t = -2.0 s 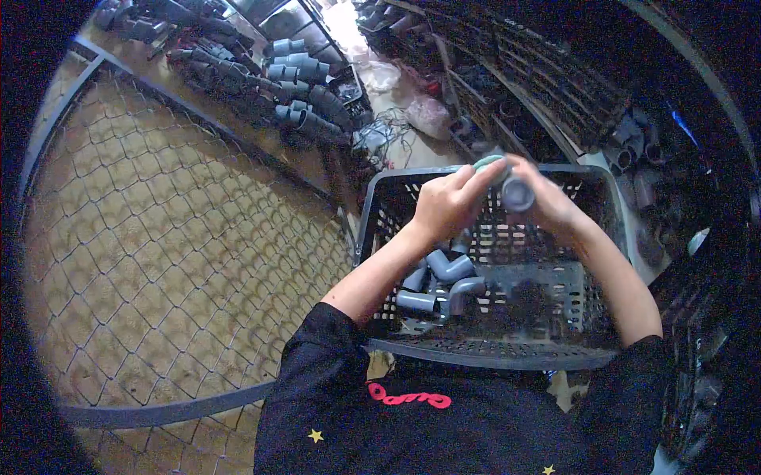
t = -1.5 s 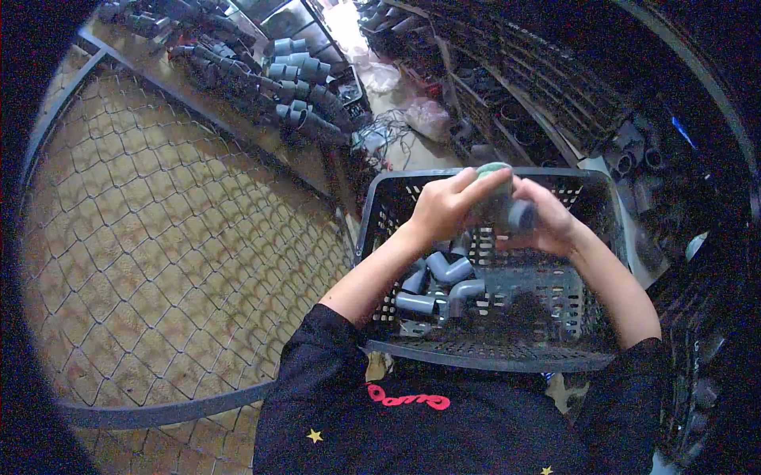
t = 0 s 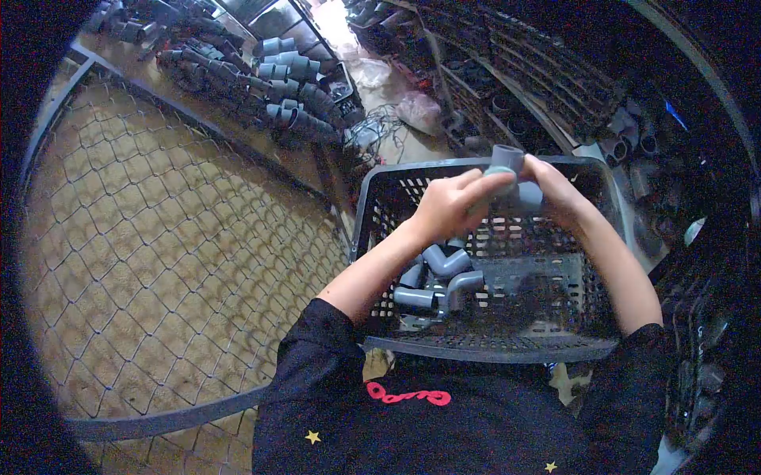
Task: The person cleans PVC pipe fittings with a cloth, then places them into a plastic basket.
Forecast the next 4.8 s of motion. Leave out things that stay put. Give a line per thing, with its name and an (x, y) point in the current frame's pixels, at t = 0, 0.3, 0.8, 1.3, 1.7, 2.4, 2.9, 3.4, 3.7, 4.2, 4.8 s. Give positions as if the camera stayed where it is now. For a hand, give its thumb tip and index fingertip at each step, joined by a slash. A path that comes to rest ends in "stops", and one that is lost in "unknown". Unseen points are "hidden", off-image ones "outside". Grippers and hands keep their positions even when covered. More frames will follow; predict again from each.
green cleaning cloth: (495, 179) (484, 164) (492, 185) (496, 185) (496, 184) (504, 185) (512, 198) (499, 207) (499, 206) (510, 204) (500, 185)
gray PVC elbow fitting: (511, 186) (505, 202) (513, 201) (514, 196) (514, 180) (515, 169) (510, 165) (513, 169) (514, 172) (519, 193) (515, 176)
left hand: (478, 201)/(505, 176) (477, 184)/(494, 156) (488, 195)/(506, 166) (489, 194)/(501, 163) (492, 199)/(501, 164) (489, 195)/(507, 166) (495, 212)/(512, 190) (493, 213)/(513, 191) (490, 217)/(514, 195) (499, 213)/(519, 191) (483, 201)/(508, 173)
right hand: (520, 153)/(500, 171) (508, 164)/(492, 187) (508, 150)/(496, 184) (518, 144)/(497, 180) (533, 141)/(504, 160) (523, 139)/(516, 146) (507, 155)/(509, 144) (497, 168)/(514, 158) (494, 172)/(504, 173) (499, 162)/(499, 182) (513, 150)/(497, 160)

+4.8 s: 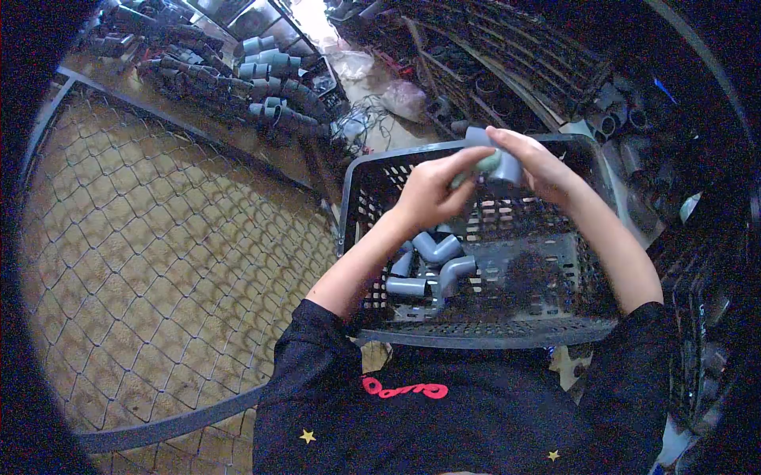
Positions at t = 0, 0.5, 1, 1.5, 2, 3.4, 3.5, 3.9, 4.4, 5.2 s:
green cleaning cloth: (483, 165) (501, 173) (492, 157) (494, 163) (498, 179) (467, 154) (471, 157) (476, 159) (490, 158) (481, 152)
gray PVC elbow fitting: (498, 156) (494, 146) (494, 143) (491, 146) (484, 149) (488, 153) (491, 153) (482, 147) (475, 148) (494, 158)
left hand: (467, 183)/(490, 152) (486, 192)/(515, 165) (477, 177)/(502, 155) (485, 184)/(508, 167) (486, 197)/(501, 158) (465, 170)/(466, 129) (468, 175)/(470, 134) (468, 174)/(474, 133) (480, 186)/(482, 137) (472, 173)/(480, 129)
right hand: (493, 129)/(478, 140) (505, 114)/(475, 126) (517, 110)/(479, 125) (521, 109)/(477, 130) (517, 112)/(483, 125) (489, 177)/(496, 126) (488, 175)/(493, 137) (483, 170)/(485, 133) (485, 168)/(483, 133) (497, 131)/(475, 142)

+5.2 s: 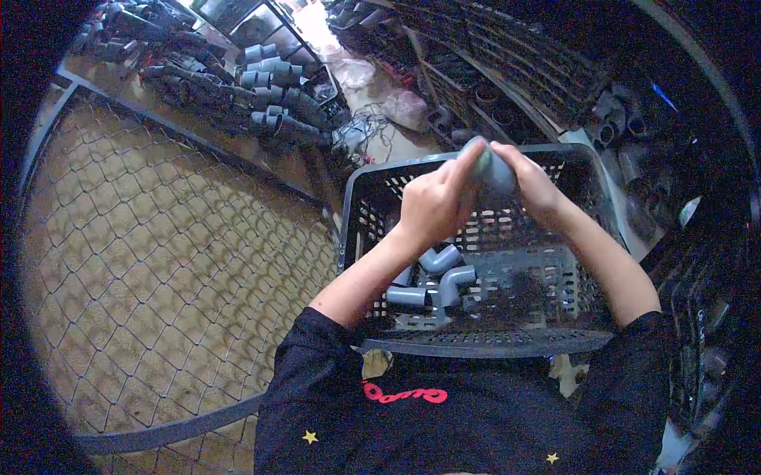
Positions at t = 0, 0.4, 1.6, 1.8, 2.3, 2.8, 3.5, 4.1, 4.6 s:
green cleaning cloth: (480, 164) (484, 164) (471, 159) (477, 164) (496, 186) (507, 204) (488, 173) (478, 164) (480, 163)
gray PVC elbow fitting: (493, 169) (497, 174) (505, 167) (502, 176) (496, 173) (503, 172) (493, 154) (494, 191) (496, 198)
left hand: (472, 184)/(479, 141) (474, 178)/(484, 141) (463, 177)/(478, 139) (463, 179)/(474, 141) (479, 204)/(507, 171) (481, 226)/(519, 211) (468, 192)/(496, 159) (465, 179)/(485, 157) (467, 186)/(480, 157)
right hand: (496, 142)/(474, 154) (500, 133)/(475, 149) (517, 129)/(496, 158) (515, 136)/(492, 160) (514, 143)/(490, 161) (516, 138)/(494, 155) (500, 130)/(480, 151) (497, 137)/(467, 173) (489, 152)/(468, 180)

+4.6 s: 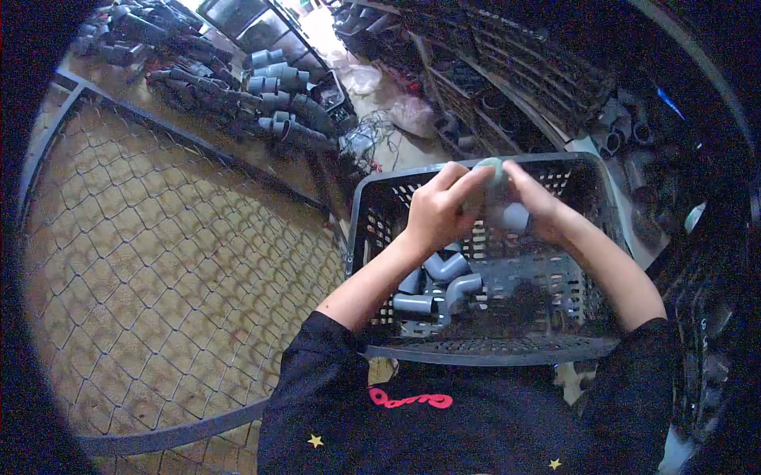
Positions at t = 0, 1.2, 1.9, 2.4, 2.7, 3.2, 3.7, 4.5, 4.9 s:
green cleaning cloth: (487, 173) (520, 200) (497, 217) (495, 220) (495, 222) (495, 225) (490, 208) (494, 214) (497, 221)
gray PVC elbow fitting: (503, 208) (563, 127) (709, 198) (698, 208) (693, 209) (688, 205) (676, 211) (652, 222) (658, 214)
left hand: (474, 196)/(488, 168) (493, 227)/(531, 195) (475, 233)/(504, 231) (478, 235)/(498, 230) (479, 237)/(499, 231) (480, 240)/(502, 234) (469, 225)/(500, 213) (472, 225)/(504, 221) (475, 231)/(504, 227)
right hand: (496, 162)/(476, 190) (600, 111)/(563, 110) (711, 183)/(719, 184) (687, 199)/(701, 204) (684, 200)/(696, 207) (681, 199)/(689, 212) (670, 171)/(675, 176) (638, 219)/(658, 213) (643, 208)/(664, 204)

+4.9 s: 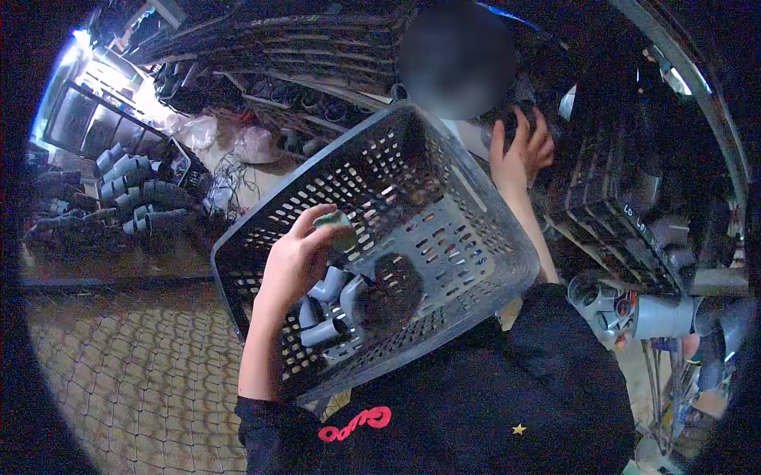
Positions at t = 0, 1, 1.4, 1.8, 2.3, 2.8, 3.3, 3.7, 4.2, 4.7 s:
green cleaning cloth: (335, 228) (339, 234) (338, 230) (341, 233) (344, 232) (315, 209) (359, 215) (350, 191) (321, 175) (295, 220)
gray PVC elbow fitting: (517, 123) (580, 72) (556, 62) (552, 64) (566, 67) hidden hidden hidden hidden hidden
gray PVC elbow fitting: (329, 286) (329, 286) (329, 286) (329, 286) (329, 286) (329, 286) (329, 286) (315, 293) (297, 210) (287, 200)
left hand: (320, 249)/(344, 230) (325, 252)/(347, 233) (327, 249)/(351, 232) (326, 251)/(353, 232) (332, 253)/(350, 234) (312, 221)/(299, 201) (315, 253)/(316, 235) (325, 291)/(323, 281) (308, 234)/(304, 189) (263, 208)/(297, 200)
right hand: (497, 126)/(520, 111) (563, 61)/(595, 63) (544, 52)/(575, 46) (535, 63)/(565, 56) (559, 55)/(581, 55) outside (369, 217)/(343, 209) (335, 192)/(345, 170) (305, 179)/(299, 146) (294, 227)/(265, 187)

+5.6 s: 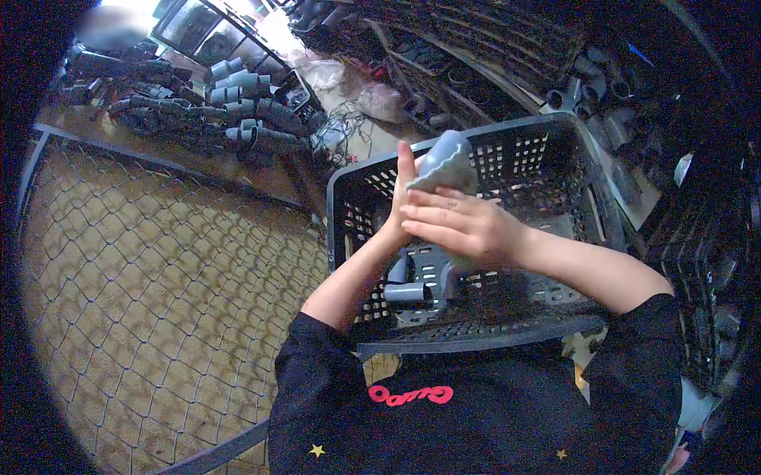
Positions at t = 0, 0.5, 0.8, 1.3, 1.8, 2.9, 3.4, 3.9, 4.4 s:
green cleaning cloth: (446, 184) (450, 158) (452, 167) (450, 174) (449, 190) (442, 184) (444, 207) (462, 190) (488, 177)
gray PVC elbow fitting: (442, 157) (435, 142) (436, 148) (432, 147) (418, 153) (390, 176) (388, 179) (420, 170) (452, 165)
left hand: (398, 138)/(452, 148) (407, 132)/(449, 141) (401, 131)/(439, 134) (410, 135)/(447, 147) (396, 138)/(431, 141) (372, 134)/(396, 158) (373, 141)/(401, 151) (367, 137)/(421, 154) (445, 151)/(450, 146)
right hand: (443, 230)/(412, 220) (447, 210)/(416, 189) (446, 212)/(418, 184) (442, 218)/(418, 180) (444, 222)/(426, 190) (441, 231)/(419, 213) (444, 226)/(423, 185) (447, 184)/(438, 155) (474, 157)/(460, 144)

